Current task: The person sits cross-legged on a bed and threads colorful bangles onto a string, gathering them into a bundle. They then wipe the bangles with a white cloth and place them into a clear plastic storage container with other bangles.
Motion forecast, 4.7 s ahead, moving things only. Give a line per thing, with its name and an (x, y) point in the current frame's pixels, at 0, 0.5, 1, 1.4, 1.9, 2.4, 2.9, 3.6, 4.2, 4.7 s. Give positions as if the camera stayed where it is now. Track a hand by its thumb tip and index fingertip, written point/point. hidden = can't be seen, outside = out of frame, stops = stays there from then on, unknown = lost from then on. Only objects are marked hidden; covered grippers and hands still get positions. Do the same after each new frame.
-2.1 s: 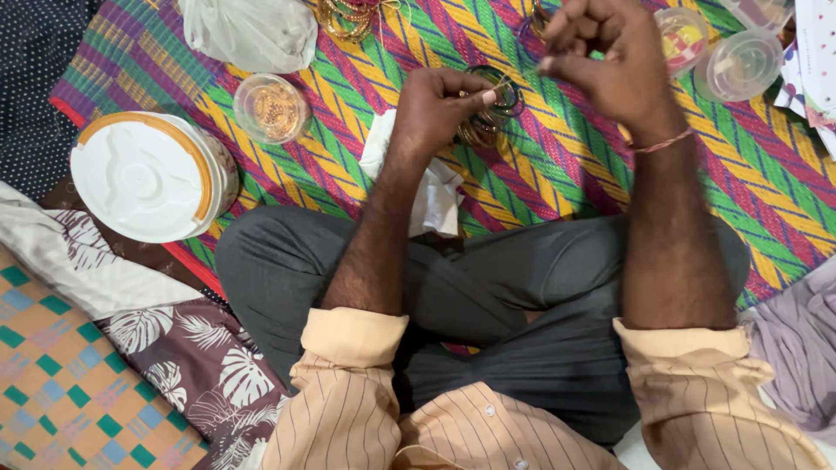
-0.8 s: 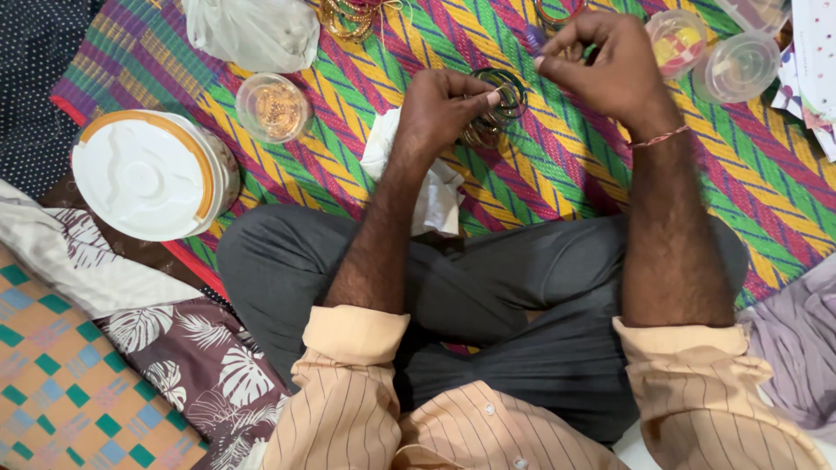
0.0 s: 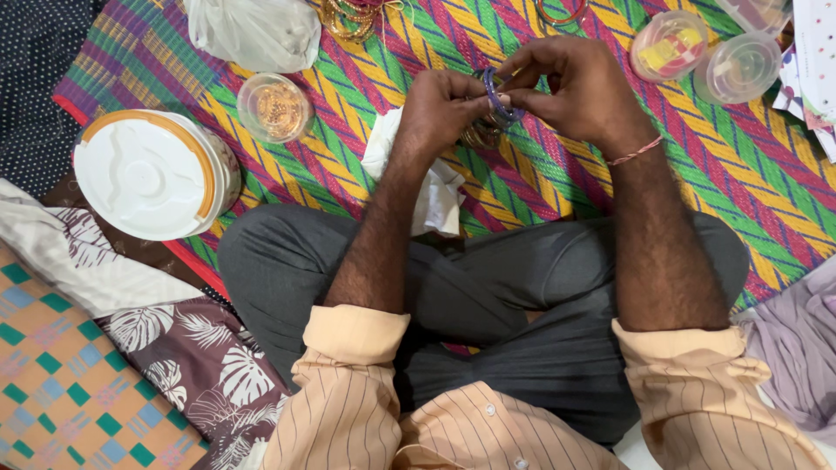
red and gold bangles: (560, 7) (560, 7) (560, 7) (560, 7) (560, 7) (556, 17) (539, 28) (494, 93) (497, 93) hidden
left hand: (493, 103)/(488, 104) (488, 100)/(484, 93) (500, 100)/(500, 84) (495, 99)/(490, 98) (493, 99)/(489, 95) (501, 99)/(496, 96) (499, 92)/(495, 87) (492, 95)/(492, 94) (493, 95)/(492, 93) (482, 75)/(478, 75)
right hand: (509, 99)/(509, 79) (512, 98)/(505, 74) (512, 90)/(507, 60) (515, 99)/(509, 75) (603, 91)/(600, 74) (563, 48)/(565, 43) (551, 44)/(557, 43) (526, 101)/(514, 94) (510, 97)/(508, 80) (518, 89)/(525, 80)

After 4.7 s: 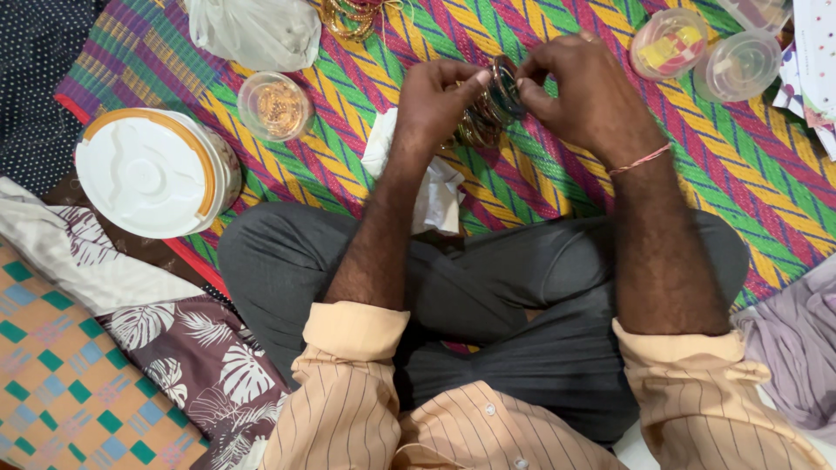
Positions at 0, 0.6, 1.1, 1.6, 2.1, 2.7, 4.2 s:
left hand: (485, 75)/(481, 75) (456, 68)/(449, 72) (419, 89)/(415, 87) (434, 96)/(423, 100) (472, 67)/(474, 76) (486, 89)/(487, 95) (492, 104)/(485, 107)
right hand: (521, 88)/(528, 79) (533, 96)/(541, 84) (542, 91)/(548, 82) (544, 92)/(551, 80) (502, 111)/(503, 103) (499, 90)/(508, 79) (520, 48)/(525, 36)

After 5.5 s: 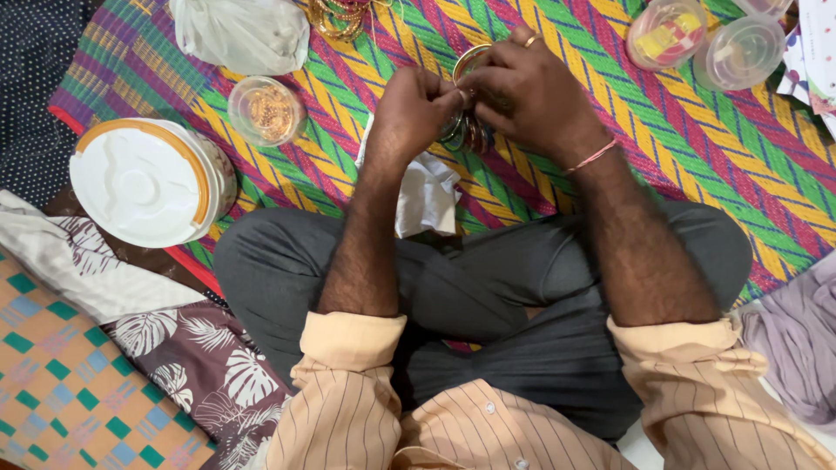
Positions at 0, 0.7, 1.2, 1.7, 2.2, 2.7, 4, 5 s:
bundle of multicolored bangles on a string: (470, 102) (469, 107) (473, 103) (464, 106) (471, 100) (464, 102) (501, 88) (498, 86)
left hand: (466, 93)/(459, 108) (459, 101)/(461, 109) (458, 101)/(460, 112) (462, 101)/(459, 110) (459, 93)/(459, 107) (460, 87)/(463, 100) (494, 71)/(484, 67) (473, 68)/(462, 66)
right hand: (474, 109)/(468, 86) (474, 98)/(475, 79) (488, 111)/(486, 84) (480, 113)/(481, 104) (555, 150)/(555, 136) (469, 117)/(477, 84) (532, 77)/(526, 73) (534, 85)/(527, 79)

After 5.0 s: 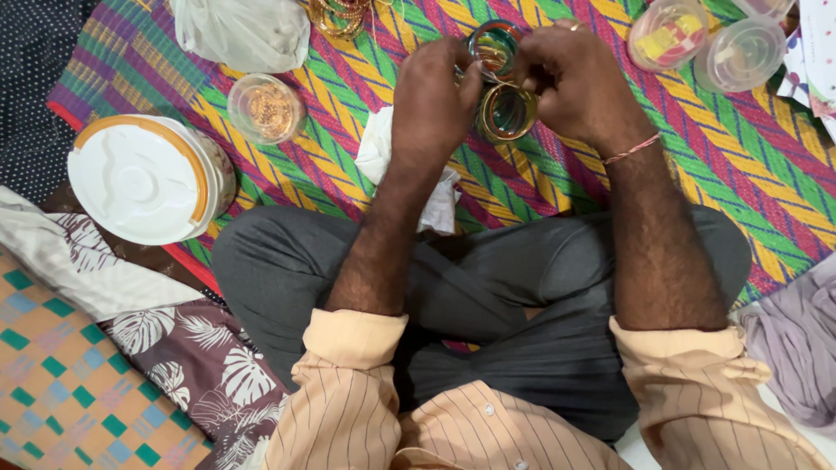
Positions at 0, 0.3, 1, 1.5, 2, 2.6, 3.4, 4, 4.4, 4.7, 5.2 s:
bundle of multicolored bangles on a string: (502, 84) (496, 83) (501, 89) (504, 89) (496, 89) (487, 89) (476, 88) (485, 88) (489, 92) (487, 90) (481, 89)
left hand: (477, 64)/(465, 63) (479, 57)/(486, 66) (500, 80)/(503, 79) (502, 89)/(493, 77) (481, 71)/(480, 73) (473, 65)/(475, 66) (466, 78)/(460, 82) (474, 72)/(467, 63) (474, 70)/(480, 66) (471, 67)/(479, 65) (472, 71)/(469, 73)
right hand: (538, 82)/(531, 77) (531, 77)/(534, 78) (525, 70)/(526, 70) (540, 65)/(531, 61) (560, 39)/(555, 3) (484, 74)/(491, 40) (474, 89)/(470, 63) (486, 79)/(492, 66) (496, 70)/(497, 54) (494, 77)/(503, 68) (503, 80)/(510, 71)

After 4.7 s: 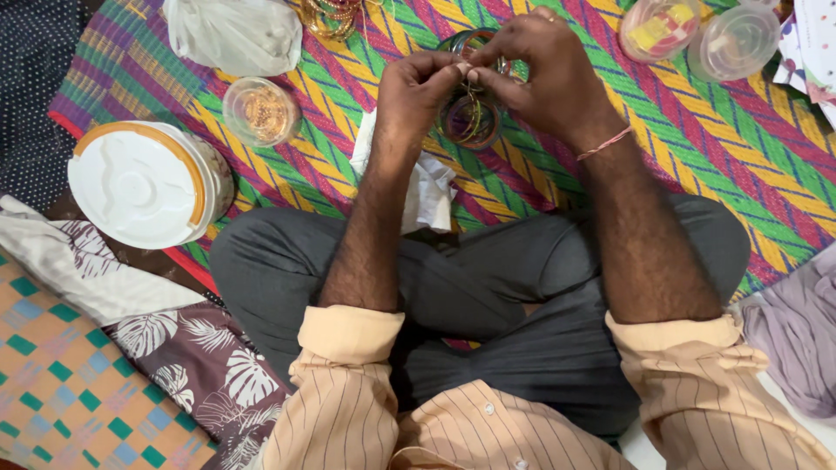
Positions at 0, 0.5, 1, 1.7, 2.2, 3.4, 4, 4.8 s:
bundle of multicolored bangles on a string: (474, 89) (469, 88) (467, 86) (463, 87) (468, 84) (485, 76) (494, 62) (486, 66)
left hand: (458, 66)/(466, 64) (459, 70)/(457, 72) (450, 75)/(441, 76) (452, 79)/(445, 80) (447, 99)/(437, 101) (464, 118)/(452, 108) (408, 18)/(396, 10) (439, 21)/(467, 41)
right hand: (480, 75)/(488, 66) (489, 77)/(496, 68) (499, 85)/(508, 71) (468, 88)/(481, 67) (471, 121)/(491, 82) (482, 97)/(498, 68) (526, 78)/(496, 45) (505, 87)/(488, 53)

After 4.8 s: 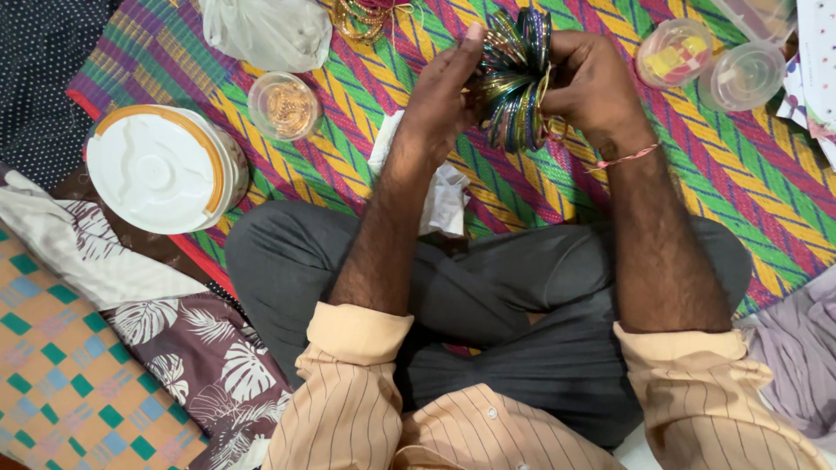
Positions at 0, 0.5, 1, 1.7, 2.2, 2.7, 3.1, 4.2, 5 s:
bundle of multicolored bangles on a string: (512, 78) (518, 77) (506, 80) (493, 90) (511, 84) (507, 84) (512, 73) hidden hidden
left hand: (471, 32)/(495, 53) (472, 52)/(492, 46) (465, 38)/(490, 49) (425, 20)/(453, 33) outside outside outside outside outside
right hand: (528, 100)/(515, 66) (533, 101)/(518, 64) (524, 104)/(513, 69) (512, 113)/(516, 91) (515, 102)/(517, 91) (520, 91)/(523, 69) (532, 78)/(533, 65) outside outside

